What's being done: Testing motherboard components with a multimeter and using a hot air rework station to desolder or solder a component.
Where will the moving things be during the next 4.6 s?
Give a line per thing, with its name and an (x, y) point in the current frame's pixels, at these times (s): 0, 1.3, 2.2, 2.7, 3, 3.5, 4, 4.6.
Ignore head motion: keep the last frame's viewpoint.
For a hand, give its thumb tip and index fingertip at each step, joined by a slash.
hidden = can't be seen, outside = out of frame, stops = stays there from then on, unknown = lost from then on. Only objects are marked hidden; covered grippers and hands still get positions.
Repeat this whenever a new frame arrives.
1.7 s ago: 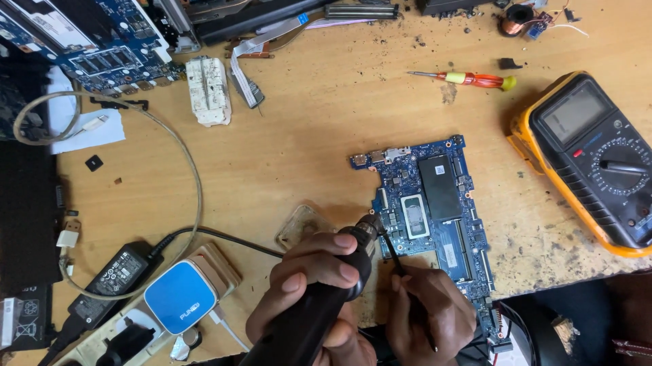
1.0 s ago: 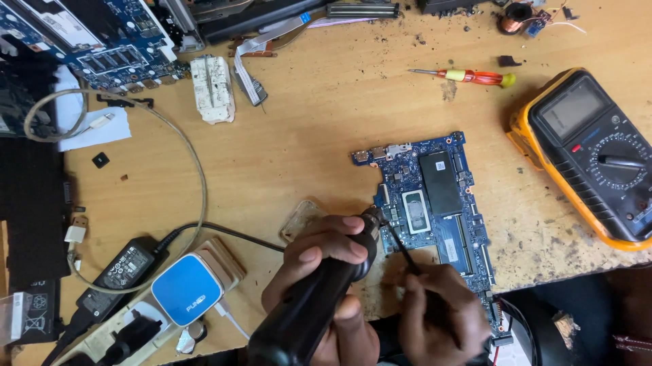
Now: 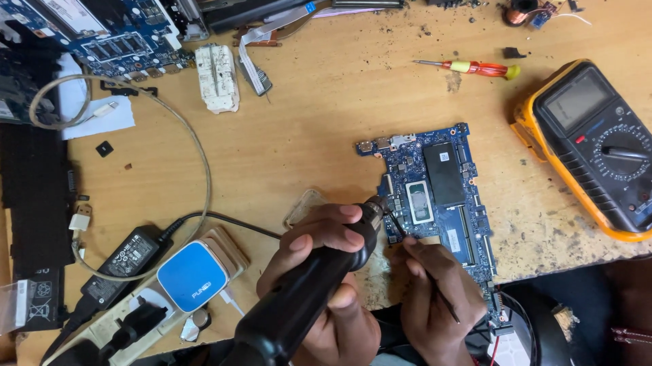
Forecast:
black tweezers: (418, 256) (407, 256) (402, 254) stops
left hand: (335, 293)/(301, 240) (336, 290)/(305, 241) (341, 288)/(308, 239) (341, 286)/(309, 241) (341, 286)/(310, 241) (341, 284)/(311, 239) (343, 283)/(312, 238) (346, 282)/(316, 238)
right hand: (418, 262)/(409, 249) (414, 266)/(400, 249) (406, 273)/(387, 255) (405, 272)/(389, 256) (400, 276)/(381, 254) (399, 275)/(382, 256) (401, 272)/(384, 254) (401, 279)/(385, 256)

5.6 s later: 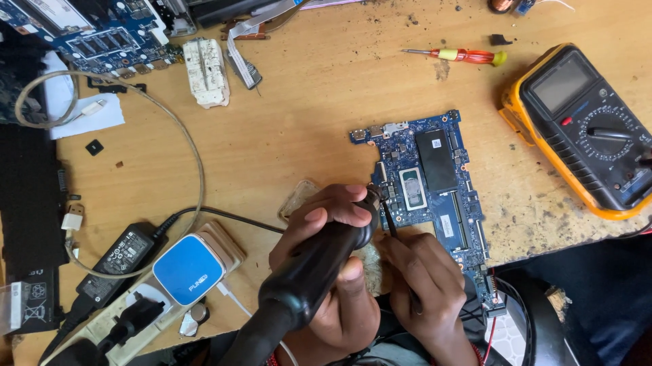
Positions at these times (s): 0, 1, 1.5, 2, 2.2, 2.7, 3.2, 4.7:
black hot air gun: (317, 262) (309, 293) (305, 291) (301, 301) (298, 303) (305, 310) (344, 285) (332, 246)
black tweezers: (394, 238) (389, 262) (387, 269) (377, 267) (379, 270) (369, 265) (511, 233) (443, 185)
left hand: (345, 261)/(318, 217) (324, 314)/(275, 277) (327, 314)/(281, 265) (321, 327)/(271, 278) (320, 327)/(272, 279) (325, 332)/(272, 284) (379, 288)/(339, 219) (359, 249)/(327, 198)
right hand: (401, 260)/(380, 242) (403, 301)/(375, 277) (396, 306)/(371, 285) (393, 303)/(366, 278) (399, 302)/(369, 283) (379, 295)/(351, 270) (535, 248)/(531, 230) (466, 190)/(480, 183)

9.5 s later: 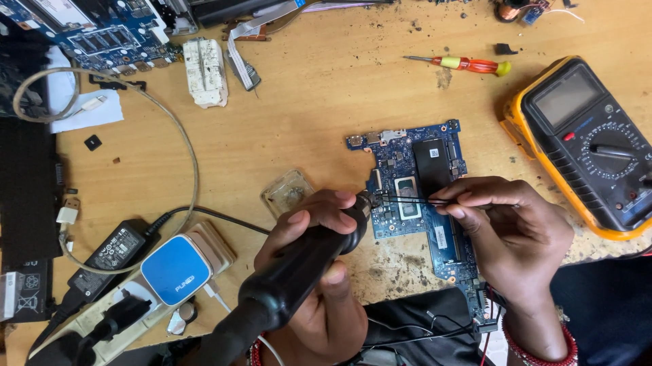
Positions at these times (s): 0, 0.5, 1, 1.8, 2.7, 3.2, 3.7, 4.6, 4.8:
black hot air gun: (302, 261) (302, 263) (305, 261) (309, 261) (315, 268) (306, 208) (301, 183) (323, 263) (323, 256)
black tweezers: (430, 200) (431, 201) (432, 201) (432, 200) (439, 204) (474, 203) (445, 198) (446, 203) (441, 198)
left hand: (330, 267)/(301, 218) (332, 267)/(303, 218) (334, 268)/(305, 219) (338, 267)/(308, 218) (339, 280)/(308, 226) (278, 219)/(287, 207) (275, 194)/(299, 188) (353, 270)/(315, 219) (351, 265)/(313, 214)
right hand: (453, 207)/(464, 203) (454, 206)/(465, 203) (456, 206)/(466, 203) (458, 206)/(466, 202) (458, 211)/(468, 209) (481, 217)/(484, 207) (497, 215)/(500, 209) (463, 213)/(473, 204) (460, 209)/(470, 200)

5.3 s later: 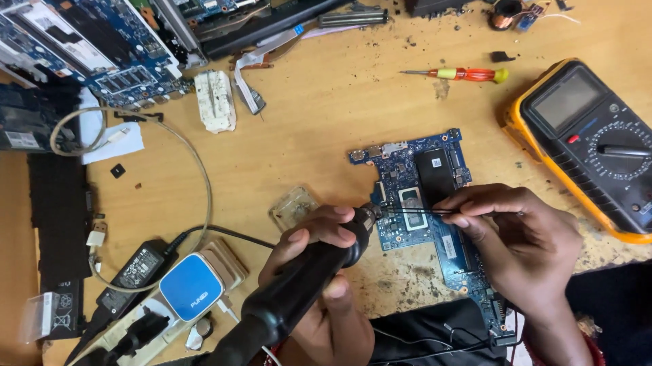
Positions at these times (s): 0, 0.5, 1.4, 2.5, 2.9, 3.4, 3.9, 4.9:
right hand: (456, 217)/(467, 213) (453, 219)/(464, 213) (454, 215)/(463, 211) (453, 215)/(463, 210) (449, 214)/(458, 210) (461, 211)/(467, 207) (456, 211)/(465, 210) (470, 207)/(482, 203)

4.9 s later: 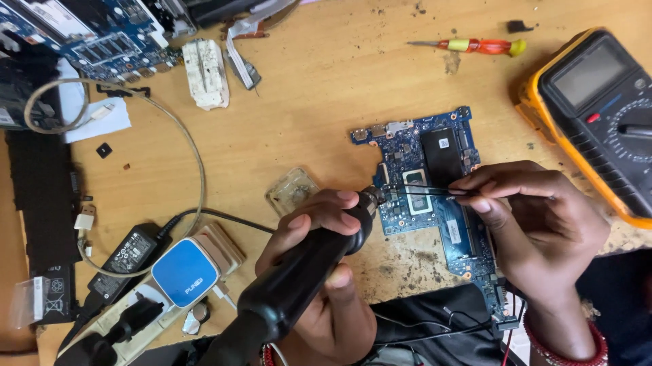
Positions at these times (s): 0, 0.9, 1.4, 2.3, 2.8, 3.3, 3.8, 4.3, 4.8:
black hot air gun: (303, 264) (296, 284) (304, 289) (289, 291) (291, 283) (292, 282) (294, 281) (294, 276) (296, 274)
black tweezers: (448, 191) (542, 244) (567, 307) (495, 188) (485, 196) (455, 203) (439, 202) stops
left hand: (333, 270)/(301, 223) (328, 292)/(298, 239) (335, 292)/(305, 242) (319, 296)/(289, 246) (322, 287)/(293, 237) (324, 285)/(294, 238) (325, 285)/(293, 234) (326, 280)/(291, 232) (328, 277)/(291, 232)
right hand: (478, 195)/(491, 191) (570, 227)/(634, 181) (547, 299)/(614, 243) (500, 193)/(505, 185) (484, 199)/(488, 192) (460, 214)/(478, 206) (460, 210)/(466, 201) (459, 207)/(466, 198) (457, 207)/(462, 201)

